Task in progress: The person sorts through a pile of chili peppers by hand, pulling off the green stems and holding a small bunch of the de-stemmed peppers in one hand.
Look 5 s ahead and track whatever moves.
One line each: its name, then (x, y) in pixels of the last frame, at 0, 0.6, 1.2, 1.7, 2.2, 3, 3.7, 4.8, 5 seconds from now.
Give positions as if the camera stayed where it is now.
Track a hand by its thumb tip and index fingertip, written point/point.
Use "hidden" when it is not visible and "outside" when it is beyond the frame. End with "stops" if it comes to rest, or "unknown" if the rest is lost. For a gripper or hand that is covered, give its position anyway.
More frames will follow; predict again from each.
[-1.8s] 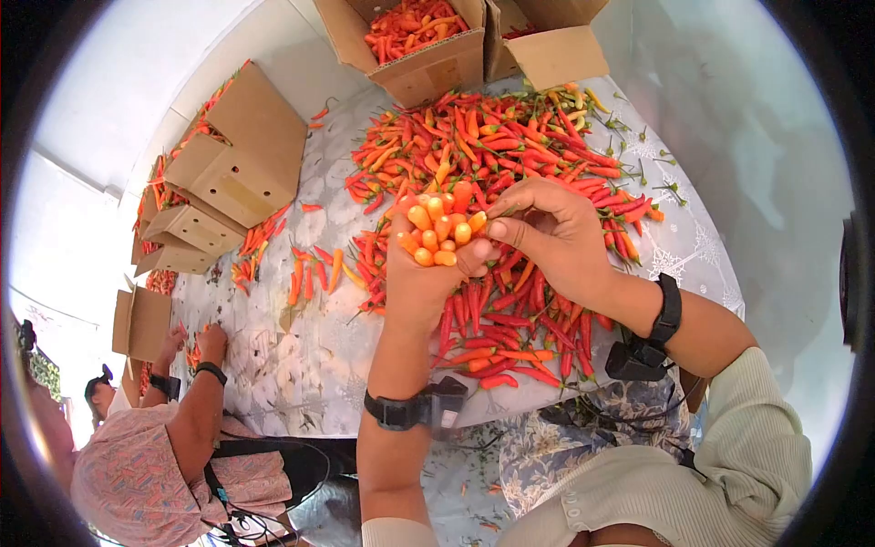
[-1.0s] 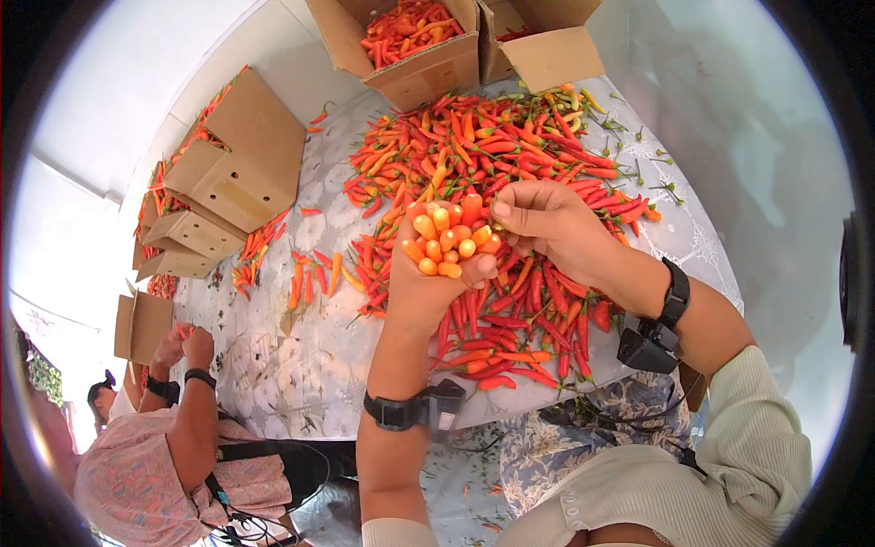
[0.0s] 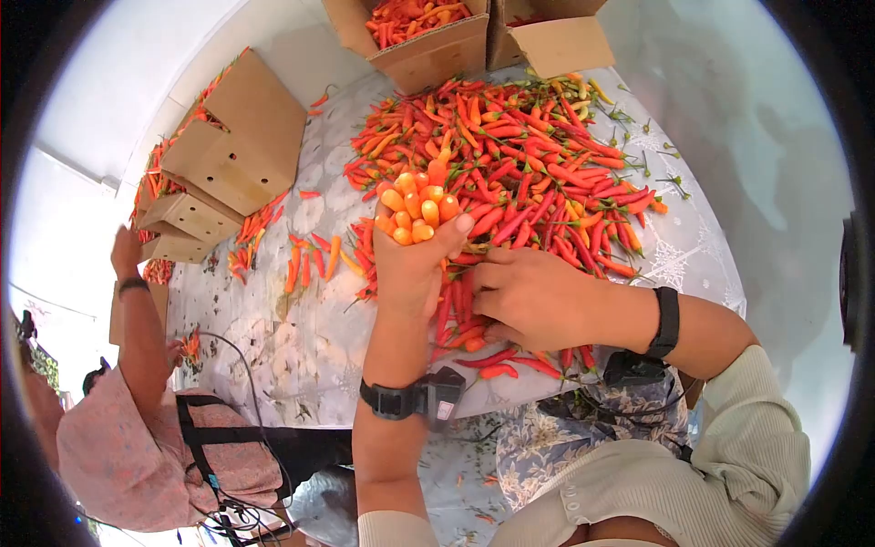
bunch of orange chili peppers: (416, 208) (417, 209) (417, 209) (401, 206) (392, 206) (410, 206) (451, 214) (434, 211) (433, 209)
left hand: (466, 218)/(433, 191) (466, 219)/(430, 189) (472, 221)/(430, 182) (449, 208)/(417, 191) (443, 204)/(410, 190) (456, 211)/(420, 183) (494, 237)/(459, 193) (480, 229)/(437, 183) (475, 225)/(430, 185)
right hand: (500, 329)/(496, 315) (491, 347)/(481, 331) (498, 344)/(482, 330) (492, 291)/(479, 281) (494, 300)/(489, 281) (504, 186)/(498, 185) (507, 204)/(516, 199) (580, 100)/(576, 99) (650, 74)/(665, 67)

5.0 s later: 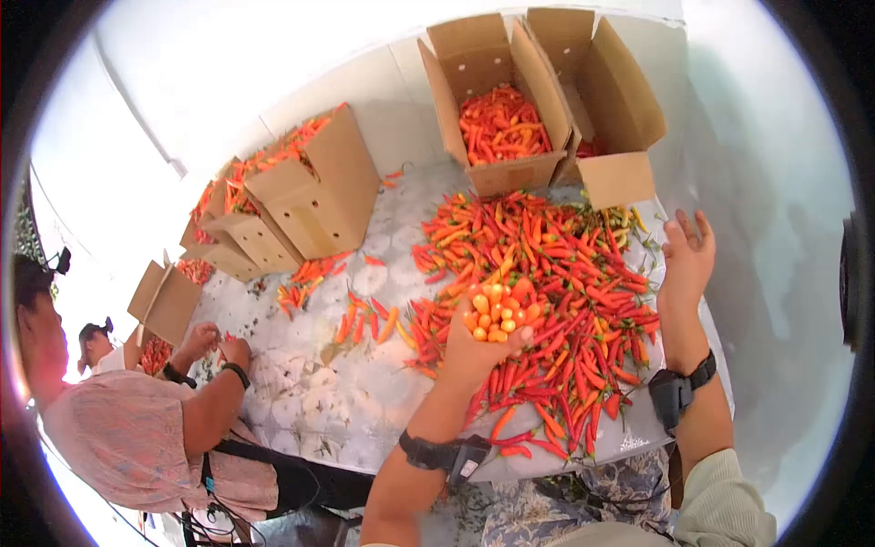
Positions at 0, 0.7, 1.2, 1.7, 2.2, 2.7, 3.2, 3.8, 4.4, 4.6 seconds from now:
bunch of orange chili peppers: (498, 310) (408, 131) hidden hidden hidden hidden hidden hidden hidden hidden
pile of red and orange chili peppers: (533, 287) (533, 287) (533, 287) (533, 287) (533, 287) (526, 303) (537, 290) (545, 297) (562, 295) (565, 290)
yellow chili pepper: hidden hidden hidden hidden hidden hidden hidden hidden (542, 244) (572, 270)
left hand: (527, 329)/(498, 290) (462, 130)/(417, 103) (506, 113)/(453, 77) (376, 261)/(368, 259) (386, 300)/(365, 291) (434, 312)/(410, 302) (521, 286)/(491, 266) (460, 409)/(429, 339) (547, 295)/(541, 242) (537, 289)/(522, 253)
right hand: (679, 219)/(692, 210) (564, 311)/(564, 285) (564, 312)/(564, 290) (562, 310)/(563, 289) (576, 448)/(574, 362) (556, 423)/(550, 364) (564, 334)/(571, 300) (636, 287)/(648, 260) (603, 261)/(606, 240) (599, 259)/(601, 243)

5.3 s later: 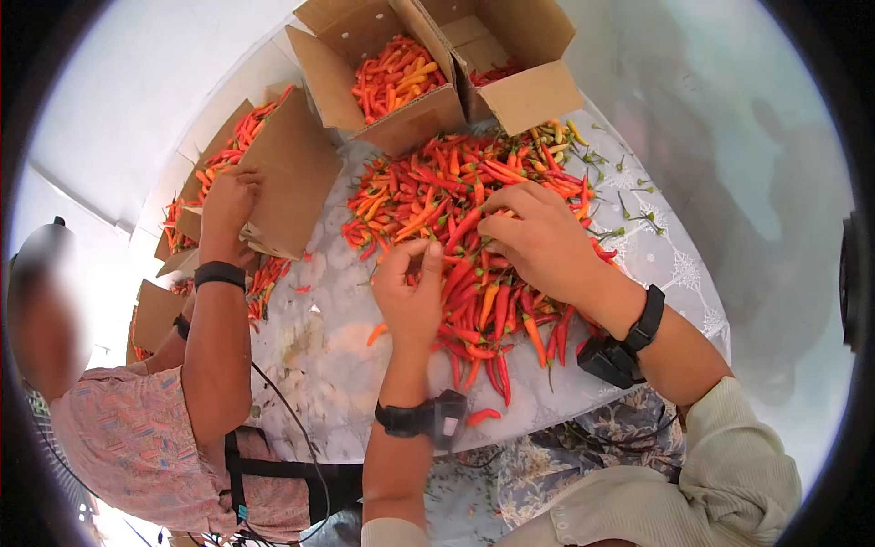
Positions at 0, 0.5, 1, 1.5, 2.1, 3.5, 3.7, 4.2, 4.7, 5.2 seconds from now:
yellow chili pepper: (469, 239) (460, 260) (466, 267) (475, 270) (478, 269) (604, 130) (585, 136) hidden hidden hidden
small bunch of orange chili peppers: hidden hidden hidden hidden hidden hidden hidden hidden (411, 271) (460, 282)
left hand: (434, 247)/(429, 248) (476, 259)/(456, 238) (487, 267)/(472, 252) (492, 275)/(481, 257) (491, 274)/(488, 256) (372, 245)/(372, 246) (374, 251)/(370, 250) (436, 263)/(423, 261) (396, 243)/(404, 235) (455, 258)/(467, 255)
right hand: (504, 247)/(489, 231) (487, 246)/(484, 233) (483, 245)/(490, 248) (486, 241)/(495, 255) (490, 227)/(498, 254) (599, 131)/(609, 126) (585, 143)/(592, 132) (568, 147)/(568, 136) (477, 264)/(472, 245) (479, 260)/(490, 251)

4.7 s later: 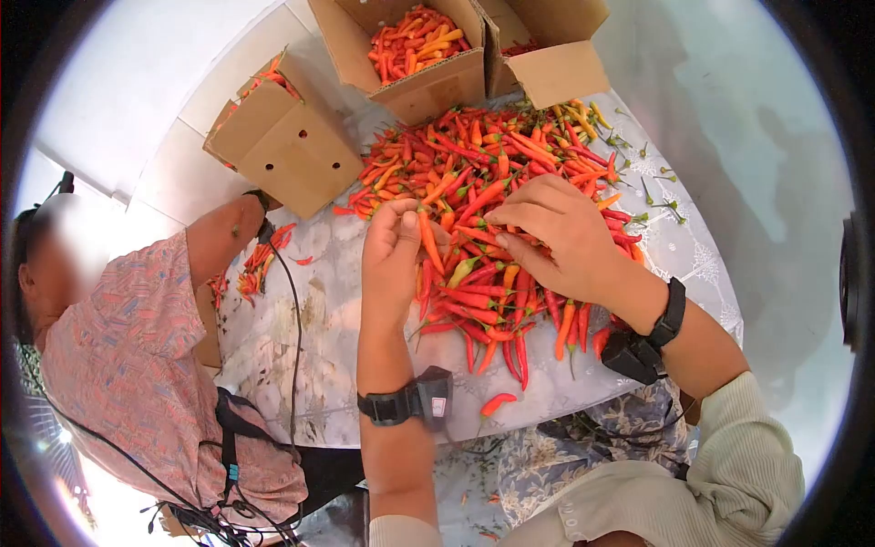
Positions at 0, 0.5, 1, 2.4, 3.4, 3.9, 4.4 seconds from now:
small bunch of orange chili peppers: (429, 242) (487, 256) (482, 253) (450, 227) (493, 249) (411, 218) (442, 259)
left hand: (416, 210)/(423, 203) (484, 228)/(494, 227) (501, 245)/(499, 235) (464, 209)/(478, 207) (508, 248)/(513, 245) (404, 206)/(422, 205) (468, 291)/(454, 267)
right hand: (507, 237)/(504, 215) (512, 232)/(522, 223) (510, 232)/(520, 232) (512, 231)/(517, 215) (516, 227)/(517, 236) (569, 151)/(568, 149) (543, 187)/(545, 168)

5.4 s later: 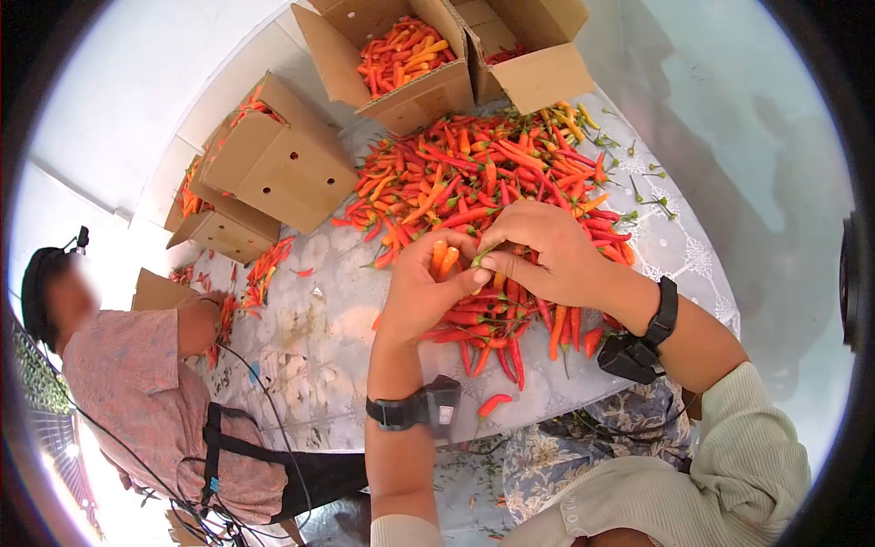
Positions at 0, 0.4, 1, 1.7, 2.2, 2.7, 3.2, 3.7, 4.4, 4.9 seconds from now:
small bunch of orange chili peppers: (444, 258) (457, 259) (450, 255) (448, 256) (399, 238) (377, 243) (436, 240) (451, 248) (462, 255) (466, 259)
pale yellow-green chili pepper: (480, 267) (493, 276) (487, 272) (498, 270) (592, 130) (576, 153) stops
red-orange chili pepper: hidden hidden hidden hidden hidden hidden hidden (496, 223) (480, 241) (487, 248)
left hand: (487, 274)/(474, 253) (496, 273)/(486, 249) (486, 261)/(477, 241) (490, 264)/(469, 256) (410, 221)/(425, 244) (386, 219)/(402, 225) (454, 228)/(448, 229) (472, 236)/(466, 221) (486, 244)/(486, 240) (493, 254)/(504, 249)
right hand: (490, 265)/(495, 252) (496, 248)/(508, 251) (629, 120)/(625, 120) (492, 294)/(488, 261) (566, 133)/(582, 122) (592, 127)/(595, 111) (522, 181)/(532, 176) (509, 200)/(511, 191) (491, 231)/(494, 221) (495, 233)/(508, 236)

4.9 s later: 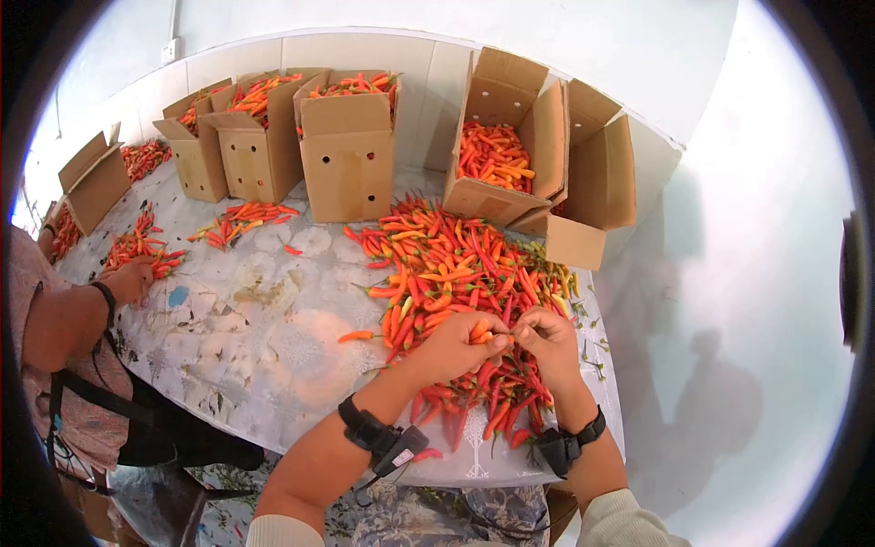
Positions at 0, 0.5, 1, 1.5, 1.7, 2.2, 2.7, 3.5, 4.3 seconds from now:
small bunch of orange chili peppers: (480, 332) (473, 321) (451, 298) (462, 309) (480, 329) (479, 334) (479, 319) (461, 304) (474, 318)
orange chili pepper: hidden hidden hidden hidden hidden hidden hidden (532, 298) (499, 332)
left hand: (505, 340)/(508, 340) (499, 324)/(501, 327) (474, 293)/(476, 309) (488, 303)/(496, 304) (503, 327)/(504, 325) (504, 339)/(507, 335) (503, 326)/(502, 328) (486, 306)/(482, 313) (495, 320)/(493, 323)
right hand: (515, 327)/(518, 333) (565, 293)/(555, 300) (532, 325)/(540, 307) (525, 327)/(525, 320) (511, 329)/(514, 322) (518, 329)/(520, 334) (575, 296)/(571, 299) (534, 320)/(541, 320) (513, 336)/(517, 330)

